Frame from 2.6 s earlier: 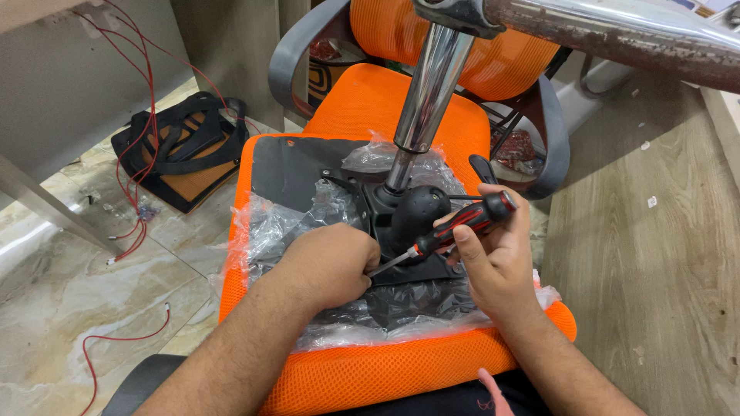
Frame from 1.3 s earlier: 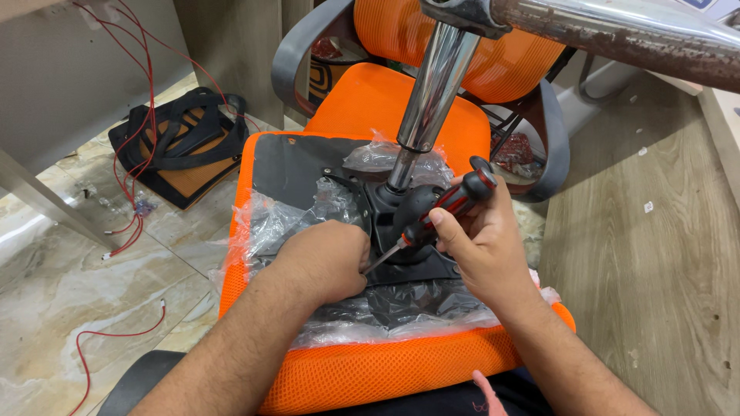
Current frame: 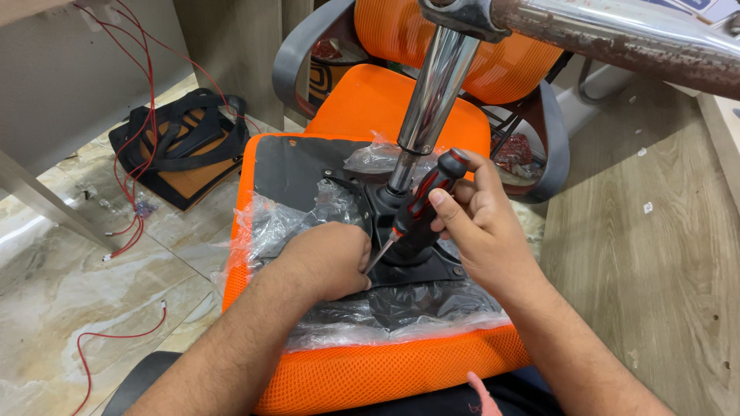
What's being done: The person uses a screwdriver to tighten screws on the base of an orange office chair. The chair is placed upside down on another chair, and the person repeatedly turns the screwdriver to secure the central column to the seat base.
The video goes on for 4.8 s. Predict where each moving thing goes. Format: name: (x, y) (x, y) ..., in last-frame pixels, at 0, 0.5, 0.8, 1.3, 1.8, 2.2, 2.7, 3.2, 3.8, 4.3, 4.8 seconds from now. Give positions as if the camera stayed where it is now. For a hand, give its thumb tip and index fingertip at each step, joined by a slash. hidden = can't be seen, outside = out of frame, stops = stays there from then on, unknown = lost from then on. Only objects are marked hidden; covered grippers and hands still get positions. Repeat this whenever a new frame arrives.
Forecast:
red and black screwdriver: (417, 209) (420, 209) (418, 206) (424, 209) (424, 208) (425, 213) (430, 217) (437, 222) (444, 235) (444, 247) (441, 248)
orange chair seat with metal column and base: (388, 259) (388, 259) (388, 259) (388, 259) (388, 259) (388, 259) (388, 259) (388, 259) (380, 269) (374, 271) (370, 270)
left hand: (359, 290)/(353, 274) (364, 289)/(354, 275) (365, 288)/(357, 275) (359, 289)/(364, 277) stops
right hand: (437, 194)/(442, 162) (432, 191)/(432, 169) (435, 192)/(442, 154) (439, 190)/(461, 153) (444, 191)/(456, 143) (439, 198)/(460, 149) (445, 202)/(471, 153) (453, 207)/(486, 161) (466, 220)/(505, 179) (470, 234)/(515, 194) (461, 237)/(512, 195)

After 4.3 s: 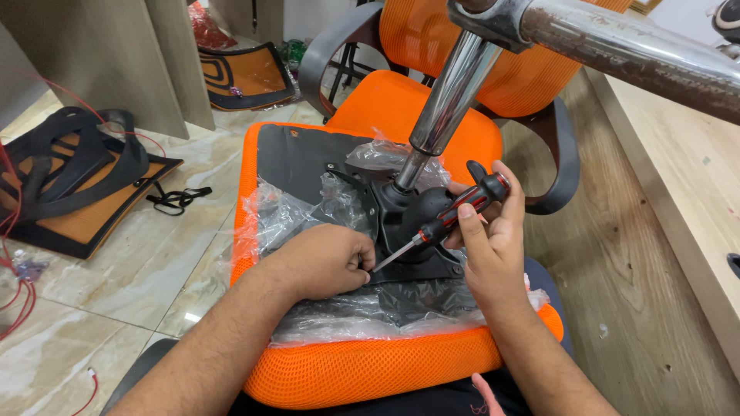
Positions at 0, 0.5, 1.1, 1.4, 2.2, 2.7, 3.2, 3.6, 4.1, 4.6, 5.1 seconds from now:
red and black screwdriver: (442, 223) (441, 224) (434, 212) (428, 211) (431, 209) (425, 202) stops
orange chair seat with metal column and base: (390, 257) (386, 257) (385, 250) (387, 248) (379, 244) (385, 251) (385, 256) stops
left hand: (360, 283)/(362, 270) (359, 282)/(362, 271) (359, 278)/(362, 269) (362, 280)/(362, 274) (387, 301)/(376, 297) (360, 280)/(365, 272) (359, 285)/(363, 275) (369, 285)/(362, 272) stops
right hand: (467, 208)/(496, 166) (462, 212)/(495, 168) (453, 195)/(436, 191) (443, 189)/(428, 192) (439, 168)/(423, 194) (438, 173)/(419, 192) (424, 194)/(433, 177) (422, 192)/(438, 156) (438, 192)/(467, 144) (440, 191)/(470, 136) (436, 194)/(468, 135)

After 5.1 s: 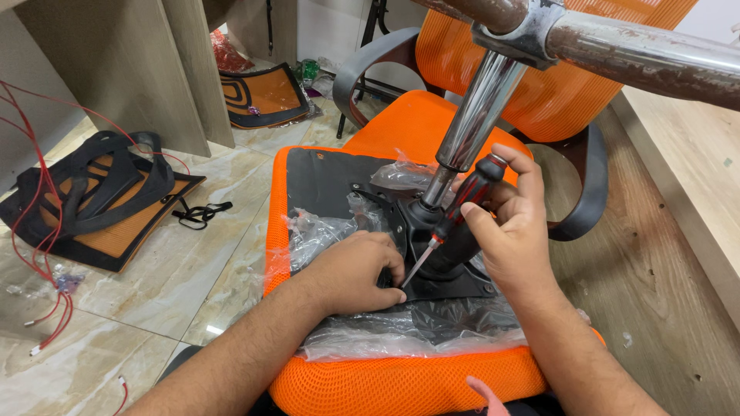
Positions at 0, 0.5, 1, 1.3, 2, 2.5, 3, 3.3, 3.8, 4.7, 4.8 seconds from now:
red and black screwdriver: (451, 221) (454, 222) (458, 222) (460, 227) stops
right hand: (466, 209)/(497, 151) (472, 204)/(500, 149) (480, 205)/(498, 156) (476, 209)/(513, 166) (480, 211)/(513, 174) (490, 207)/(519, 176) (489, 210)/(505, 185) (492, 212)/(504, 180) (487, 210)/(503, 176) (494, 219)/(518, 177) (487, 212)/(513, 167)

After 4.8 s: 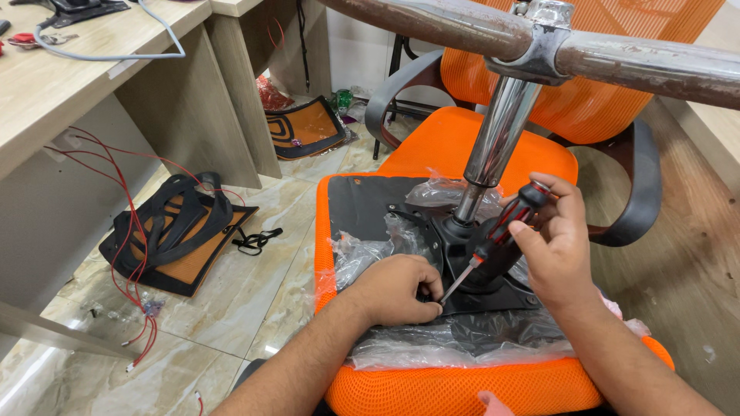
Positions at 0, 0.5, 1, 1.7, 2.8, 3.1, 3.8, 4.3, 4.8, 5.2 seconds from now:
left hand: (435, 312)/(430, 303) (435, 315)/(433, 303) (440, 318)/(430, 303) (435, 315)/(435, 303) (450, 309)/(445, 296) (460, 292)/(466, 292) (460, 299)/(441, 284) (470, 293)/(451, 288) (465, 290)/(450, 284) (458, 282)/(464, 281)
right hand: (513, 223)/(534, 177) (492, 216)/(519, 171) (504, 229)/(525, 172) (518, 216)/(537, 178) (502, 218)/(526, 182) (518, 216)/(537, 170) (479, 235)/(512, 183) (488, 237)/(521, 178) (489, 235)/(524, 172) (486, 234)/(533, 170)

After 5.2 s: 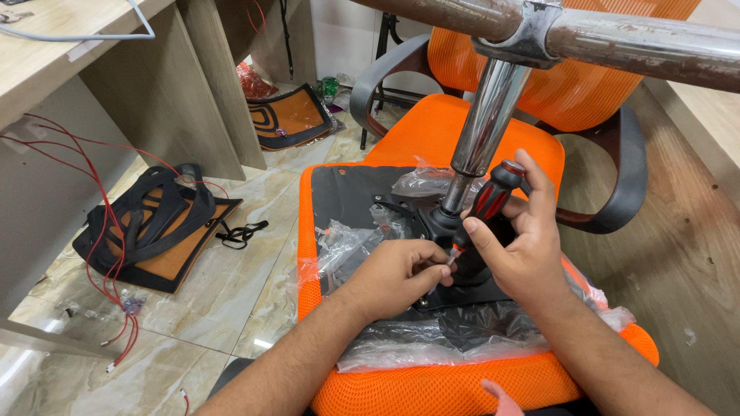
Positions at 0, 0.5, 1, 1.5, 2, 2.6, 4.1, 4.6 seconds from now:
left hand: (443, 273)/(449, 272) (451, 279)/(439, 275) (450, 282)/(433, 274) (447, 283)/(430, 277) (442, 307)/(427, 294) (422, 310)/(424, 294) (428, 309)/(420, 297) (438, 291)/(444, 283)
right hand: (470, 223)/(518, 158) (478, 216)/(517, 160) (466, 222)/(515, 175) (475, 202)/(484, 173) (491, 174)/(476, 161) (493, 195)/(508, 171) (501, 202)/(519, 174) (518, 203)/(511, 161)

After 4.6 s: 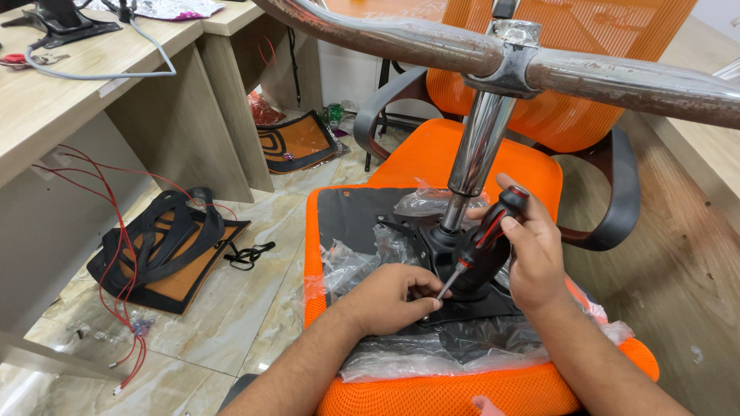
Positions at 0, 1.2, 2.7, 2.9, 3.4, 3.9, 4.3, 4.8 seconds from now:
red and black screwdriver: (479, 244) (469, 241) (476, 244) (476, 246) (480, 250) (477, 248) (514, 233) (471, 240)
left hand: (437, 307)/(443, 299) (445, 303)/(430, 299) (437, 315)/(427, 306) (432, 329)/(423, 310) (426, 326)/(423, 311) (426, 327)/(423, 312) (425, 325)/(420, 300) (423, 325)/(407, 311)
right hand: (509, 221)/(502, 181) (455, 248)/(482, 190) (481, 243)/(485, 191) (488, 244)/(485, 194) (480, 233)/(494, 205) (476, 236)/(498, 200) (517, 218)/(562, 190) (461, 238)/(483, 205)

